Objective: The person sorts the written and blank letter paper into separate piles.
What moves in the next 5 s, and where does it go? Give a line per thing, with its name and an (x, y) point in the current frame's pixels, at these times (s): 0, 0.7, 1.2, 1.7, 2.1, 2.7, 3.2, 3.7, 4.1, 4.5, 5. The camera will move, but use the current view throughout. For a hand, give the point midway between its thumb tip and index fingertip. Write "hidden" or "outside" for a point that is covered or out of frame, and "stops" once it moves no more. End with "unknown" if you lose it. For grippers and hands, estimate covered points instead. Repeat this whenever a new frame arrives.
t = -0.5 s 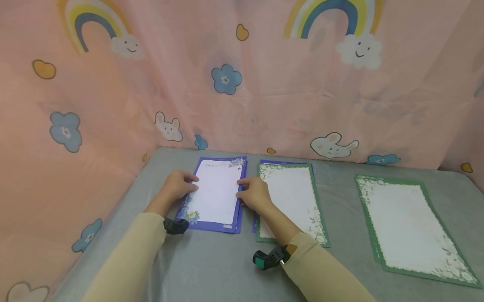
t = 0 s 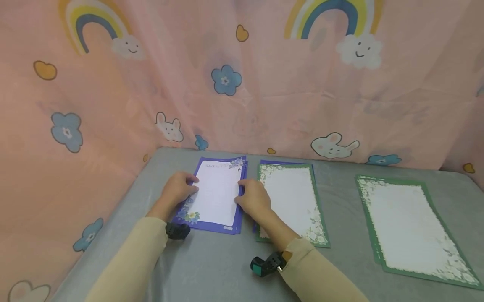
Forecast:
green-bordered floral letter paper: (292, 203) (292, 203) (292, 203) (292, 203) (292, 203) (292, 203) (292, 203) (294, 203) (296, 199) (296, 197) (298, 192)
left hand: (204, 184) (207, 181) (253, 166) (264, 173) (267, 178) (269, 186) (273, 192) (272, 192) (272, 192) (275, 190) (279, 185)
right hand: (245, 189) (256, 180) (286, 175) (324, 178) (340, 183) (327, 193) (324, 194) (326, 195) (330, 195) (332, 192) (334, 190)

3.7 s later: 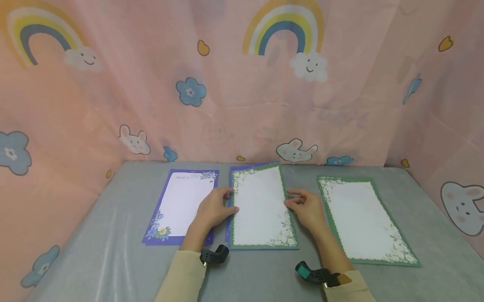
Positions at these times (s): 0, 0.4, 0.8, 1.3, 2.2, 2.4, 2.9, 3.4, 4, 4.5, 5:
green-bordered floral letter paper: (261, 206) (263, 203) (263, 201) (264, 196) (269, 193) (270, 194) (266, 191) (268, 197) (285, 189) (312, 198) (324, 210)
left hand: (243, 198) (243, 198) (245, 196) (248, 190) (250, 187) (251, 187) (248, 182) (253, 181) (272, 178) (294, 182) (304, 199)
right hand: (293, 196) (296, 196) (297, 193) (299, 191) (299, 184) (300, 185) (306, 180) (300, 178) (318, 172) (340, 176) (348, 197)

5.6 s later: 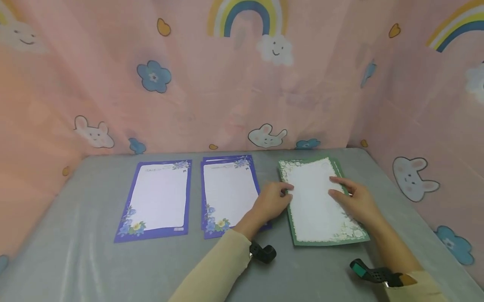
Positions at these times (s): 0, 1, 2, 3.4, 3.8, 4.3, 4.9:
green-bordered floral letter paper: (319, 200) (332, 194) (327, 196) stops
left hand: (299, 190) (317, 190) (315, 192) (315, 196) (314, 196) (312, 195) (293, 177)
right hand: (336, 183) (347, 175) (342, 182) (342, 185) (343, 184) (343, 185) (328, 179)

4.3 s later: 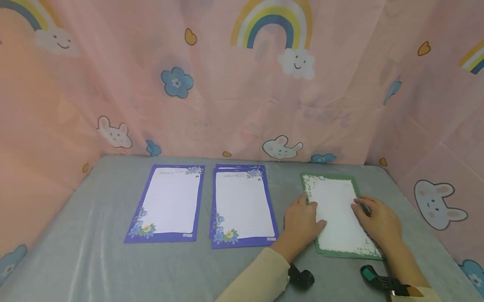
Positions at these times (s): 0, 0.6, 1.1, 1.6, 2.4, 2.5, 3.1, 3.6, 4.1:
left hand: (326, 211) (307, 191) (250, 187) (224, 179) (225, 190) (224, 189) (227, 194) (226, 193) (224, 188)
right hand: (360, 203) (344, 196) (311, 192) (279, 178) (276, 191) stops

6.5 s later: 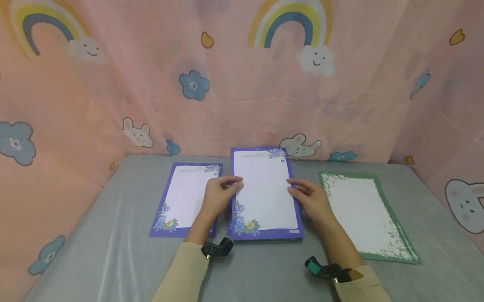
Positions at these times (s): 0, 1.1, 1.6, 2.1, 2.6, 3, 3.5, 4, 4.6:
purple-bordered floral letter paper: (263, 192) (251, 184) (218, 174) (198, 174) (192, 181) (196, 188) (195, 192) stops
left hand: (249, 181) (231, 167) (200, 158) (178, 160) (180, 168) (181, 177) (181, 180) (187, 188) (186, 191)
right hand: (294, 183) (286, 172) (253, 160) (231, 166) (223, 176) (224, 181) (221, 188) stops

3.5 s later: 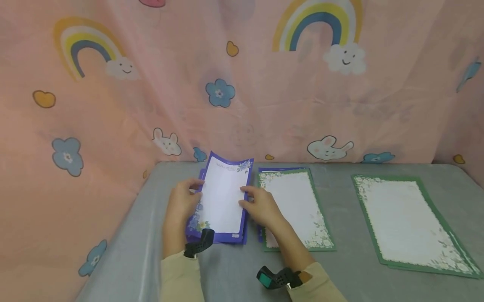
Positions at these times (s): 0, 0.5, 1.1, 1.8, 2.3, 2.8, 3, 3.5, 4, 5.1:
left hand: (209, 186) (215, 194) (214, 197) (214, 198) (216, 196) (215, 196) (215, 195) (216, 194) (225, 189) (270, 197)
right hand: (248, 194) (250, 196) (249, 197) (250, 200) (252, 201) (253, 202) (250, 203) (245, 203) (252, 196) (327, 191)

